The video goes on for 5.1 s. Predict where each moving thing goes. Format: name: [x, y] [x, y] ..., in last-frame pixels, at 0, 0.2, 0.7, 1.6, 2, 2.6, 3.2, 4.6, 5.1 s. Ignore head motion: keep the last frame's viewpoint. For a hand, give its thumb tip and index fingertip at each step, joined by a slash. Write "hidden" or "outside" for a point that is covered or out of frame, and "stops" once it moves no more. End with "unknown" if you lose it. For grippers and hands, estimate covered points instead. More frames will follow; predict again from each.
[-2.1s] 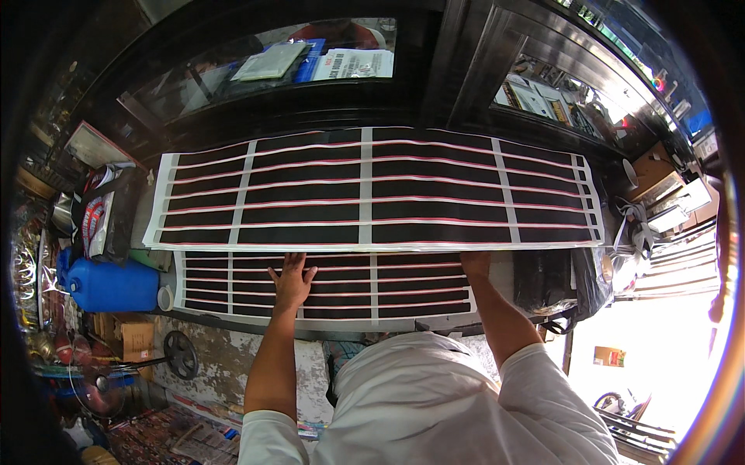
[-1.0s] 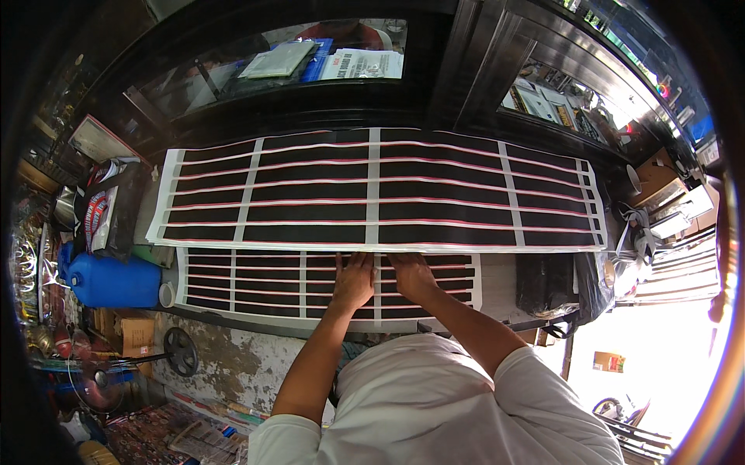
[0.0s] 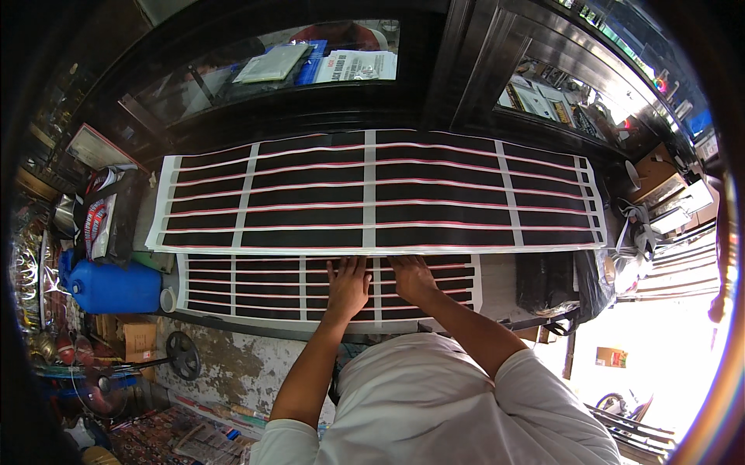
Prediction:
left hand: [368, 276]/[363, 256] [368, 277]/[361, 255] [369, 274]/[362, 254] [330, 273]/[311, 252] [324, 275]/[309, 251] [326, 274]/[310, 251] [364, 314]/[362, 292] [379, 323]/[378, 296] [383, 324]/[381, 298]
right hand: [400, 275]/[390, 256] [401, 276]/[392, 257] [387, 266]/[382, 257] [382, 255]/[378, 248] [383, 253]/[379, 246] [382, 253]/[379, 248] [496, 296]/[497, 292] [475, 293]/[477, 289] [479, 288]/[481, 282]

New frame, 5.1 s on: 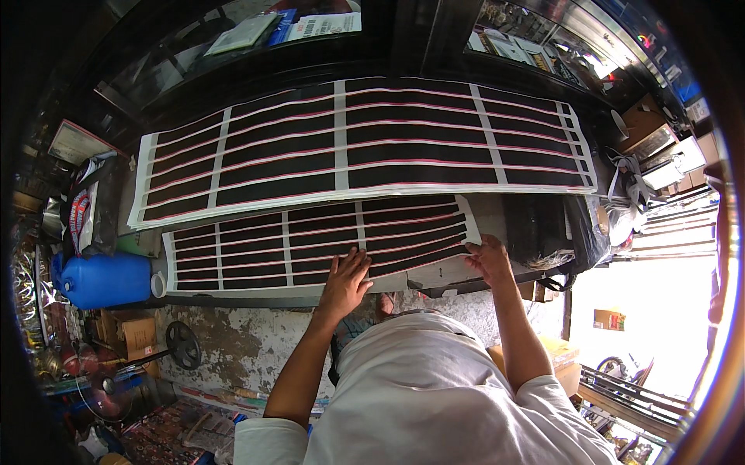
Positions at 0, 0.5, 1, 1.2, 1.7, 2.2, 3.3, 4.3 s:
smaller taped sheet of black and red strips: [306, 246] [307, 246] [306, 246] [306, 244] [306, 245] [307, 246] [321, 255] [320, 256]
left hand: [372, 284]/[368, 257] [369, 284]/[362, 258] [365, 272]/[367, 258] [364, 272]/[365, 258] [366, 276]/[365, 263] [360, 272]/[360, 260] [333, 262]/[310, 237] [372, 238]/[358, 215]
right hand: [468, 241]/[470, 236] [468, 238]/[471, 230] [469, 235]/[472, 227] [468, 236]/[470, 230] [466, 247]/[471, 240] [469, 247]/[473, 240] [478, 230]/[484, 219] [394, 223]/[397, 218]

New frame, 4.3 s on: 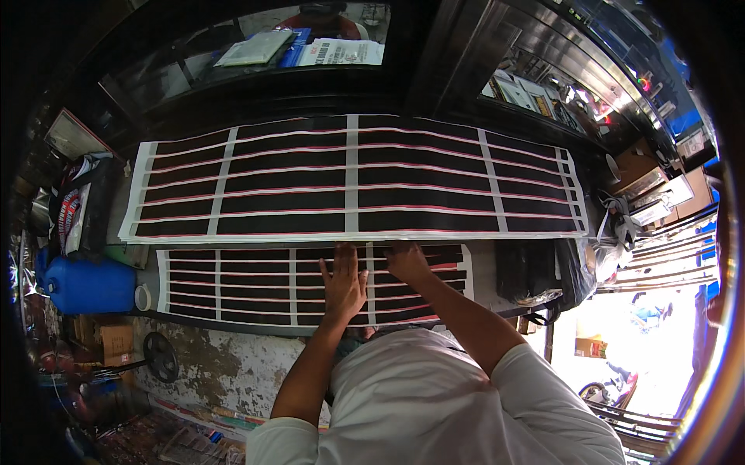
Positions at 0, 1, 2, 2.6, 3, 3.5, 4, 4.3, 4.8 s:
left hand: [366, 271]/[353, 247] [366, 276]/[356, 253] [303, 309]/[280, 289] [320, 310]/[298, 288] [323, 304]/[303, 281] [341, 322]/[320, 291] [328, 309]/[306, 278] [322, 308]/[303, 280] [324, 315]/[308, 291]
right hand: [388, 257]/[391, 251] [382, 259]/[380, 253] [480, 283]/[481, 279] [469, 285]/[473, 282] [464, 284]/[469, 278] [461, 295]/[465, 290] [440, 281]/[444, 272] [446, 286]/[460, 274] [437, 296]/[449, 287]

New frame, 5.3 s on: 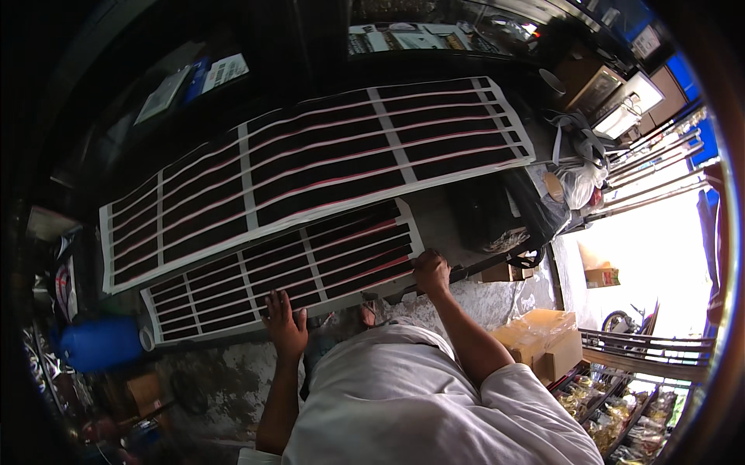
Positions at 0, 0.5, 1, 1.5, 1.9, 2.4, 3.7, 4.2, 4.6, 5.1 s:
right hand: [414, 262]/[418, 262] [417, 264]/[420, 263] [421, 264]/[423, 264] [424, 263]/[426, 260] [424, 266]/[421, 255] [426, 268]/[418, 256] [422, 262]/[421, 252] [406, 250]/[415, 250] [408, 252]/[415, 256] [417, 248]/[423, 243]

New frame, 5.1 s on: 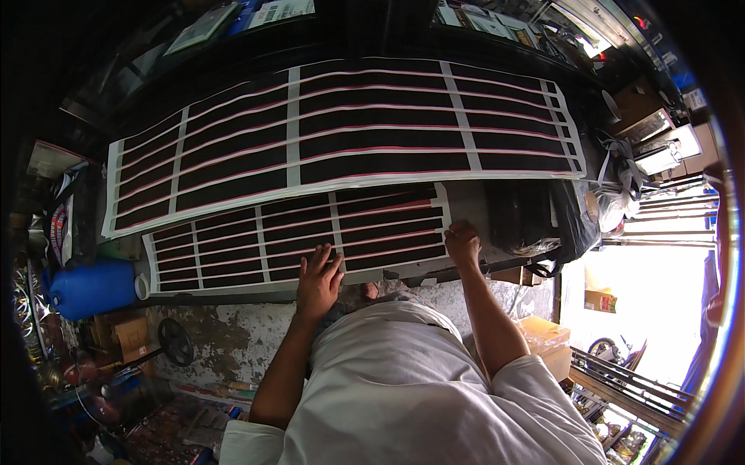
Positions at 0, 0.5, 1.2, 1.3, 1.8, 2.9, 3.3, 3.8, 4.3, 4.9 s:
left hand: [341, 274]/[338, 254] [339, 261]/[331, 241] [336, 261]/[331, 241] [337, 261]/[331, 240] [339, 251]/[332, 228] [336, 254]/[331, 230] [338, 240]/[329, 218] stops
right hand: [441, 233]/[448, 230] [431, 224]/[440, 224] [433, 223]/[442, 222] [434, 221]/[444, 219] [435, 211]/[445, 210] [431, 209]/[442, 210] [428, 193]/[438, 192] [423, 192]/[438, 188] [427, 197]/[439, 199] [429, 198]/[440, 201]

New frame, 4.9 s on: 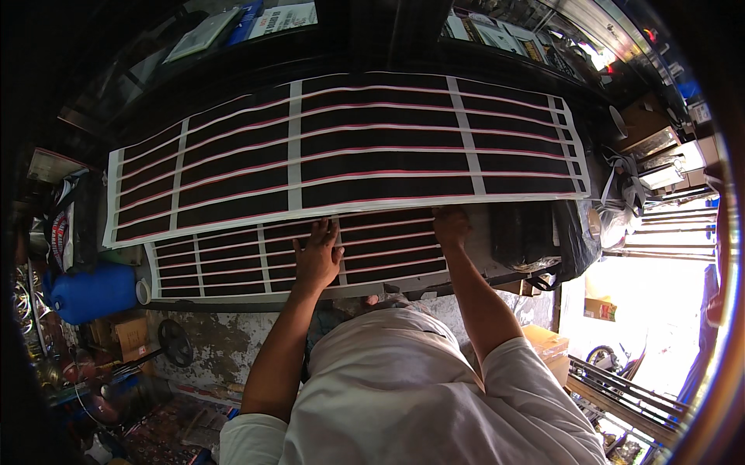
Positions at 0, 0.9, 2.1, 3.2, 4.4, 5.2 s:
roll of masking tape: [143, 292] [143, 292] [143, 292] [143, 292] [144, 290] [279, 337]
left hand: [341, 249]/[335, 224] [343, 235]/[335, 213] [341, 236]/[334, 218] [341, 236]/[335, 219] [161, 291]/[153, 291] [308, 338]/[314, 333]
right hand: [434, 209]/[444, 212] [429, 198]/[448, 187] [431, 197]/[446, 191] [437, 200]/[451, 192] [334, 333]/[337, 327] [330, 325]/[337, 292]

